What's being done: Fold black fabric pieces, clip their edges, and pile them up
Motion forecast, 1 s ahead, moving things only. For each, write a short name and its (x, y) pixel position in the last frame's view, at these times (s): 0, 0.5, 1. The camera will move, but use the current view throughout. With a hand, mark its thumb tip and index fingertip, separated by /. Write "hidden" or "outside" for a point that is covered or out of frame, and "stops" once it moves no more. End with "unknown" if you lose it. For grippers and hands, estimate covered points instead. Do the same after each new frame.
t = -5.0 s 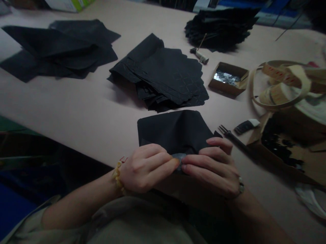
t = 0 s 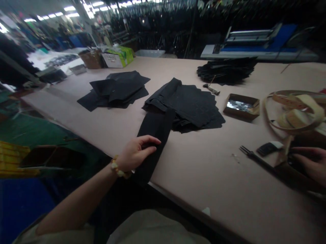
black fabric piece: (152, 142) (163, 155) (163, 155)
left hand: (157, 146)/(159, 142) (178, 161)/(177, 148) (178, 159)/(175, 146)

